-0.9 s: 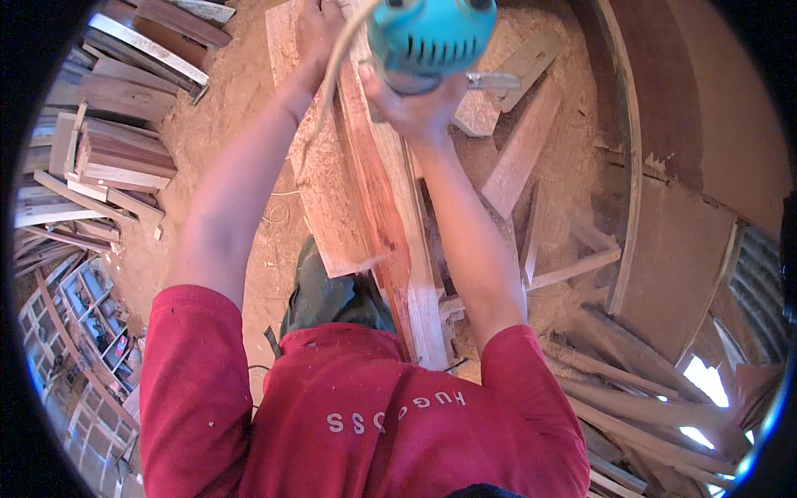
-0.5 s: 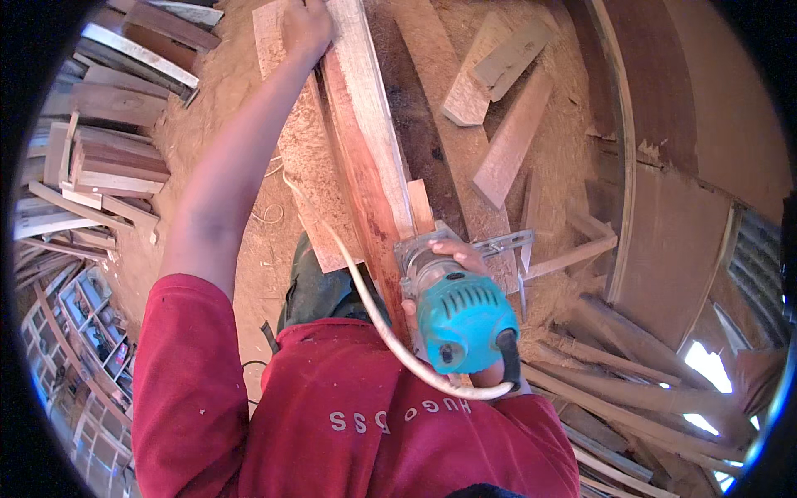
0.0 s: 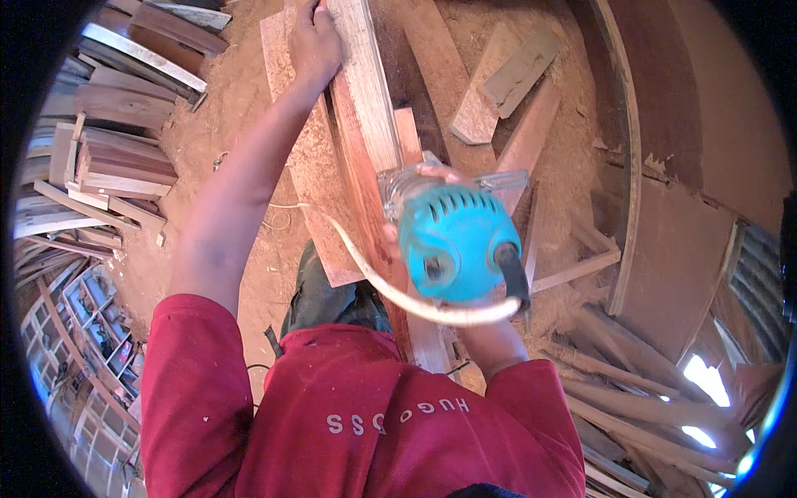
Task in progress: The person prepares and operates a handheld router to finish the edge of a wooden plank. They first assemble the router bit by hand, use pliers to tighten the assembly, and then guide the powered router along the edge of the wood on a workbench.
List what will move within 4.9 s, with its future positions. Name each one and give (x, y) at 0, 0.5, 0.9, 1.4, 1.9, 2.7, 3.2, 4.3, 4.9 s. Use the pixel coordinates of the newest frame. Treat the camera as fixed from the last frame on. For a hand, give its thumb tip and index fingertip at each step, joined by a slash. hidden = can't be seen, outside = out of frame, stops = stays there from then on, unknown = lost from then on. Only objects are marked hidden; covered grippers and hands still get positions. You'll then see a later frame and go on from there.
teal handheld router: (451, 230) outside outside (472, 343) (465, 298) (460, 328) (460, 327) (437, 147) (516, 339)
long reddish wooden plank: (367, 118) (365, 116) (366, 112) (381, 197) (384, 202) (387, 207) (385, 194) (387, 222) (388, 203)
left hand: (317, 10)/outside (324, 12)/(326, 4) (324, 10)/(324, 2) (334, 75)/(319, 53) (343, 107)/(332, 85) (344, 112)/(338, 89) (341, 99)/(342, 78) (352, 112)/(346, 91) (410, 149)/(368, 90)
right hand: (435, 223)/(455, 173) (342, 36)/outside outside (418, 347)/(445, 309) (407, 305)/(419, 264) (454, 312)/(449, 291) (413, 327)/(437, 291) (380, 185)/(443, 129) (464, 344)/(488, 319)

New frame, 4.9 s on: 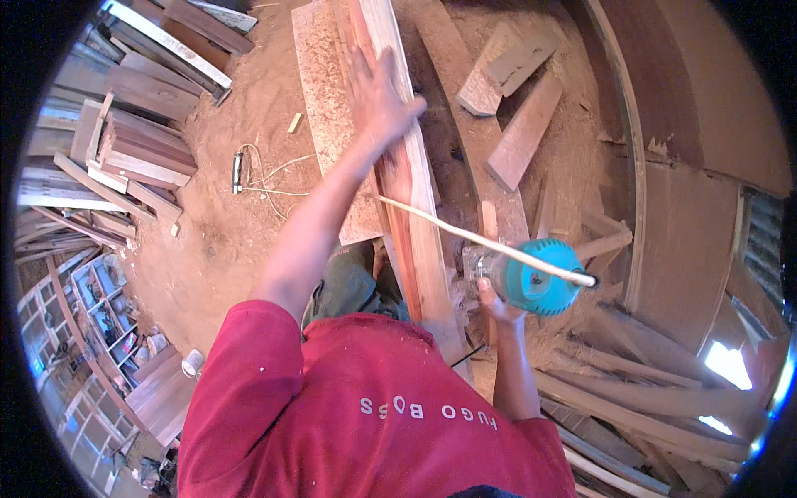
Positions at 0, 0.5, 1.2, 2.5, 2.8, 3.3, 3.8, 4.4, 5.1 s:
teal handheld router: (529, 274) (492, 254) (472, 177) (478, 296) (472, 211) (421, 46) (475, 246) outside (524, 383)
long reddish wooden plank: (398, 143) (396, 106) (397, 110) (395, 118) (395, 106) (394, 123) (394, 106) (392, 87) (386, 104)
left hand: (418, 96)/(383, 46) (409, 53)/(369, 16) (406, 48)/(367, 13) (381, 30)/(365, 16) (379, 32)/(366, 18) (367, 34)/(356, 20) (367, 36)/(353, 22) (365, 38)/(361, 26) (398, 39)/(349, 17)
right hand: (474, 281)/(498, 252) (433, 266)/(469, 218) (421, 225)/(432, 197) (435, 282)/(483, 245) (457, 197)/(458, 163) (387, 58)/(439, 22) (453, 224)/(473, 187) (380, 14)/outside (492, 359)/(543, 381)

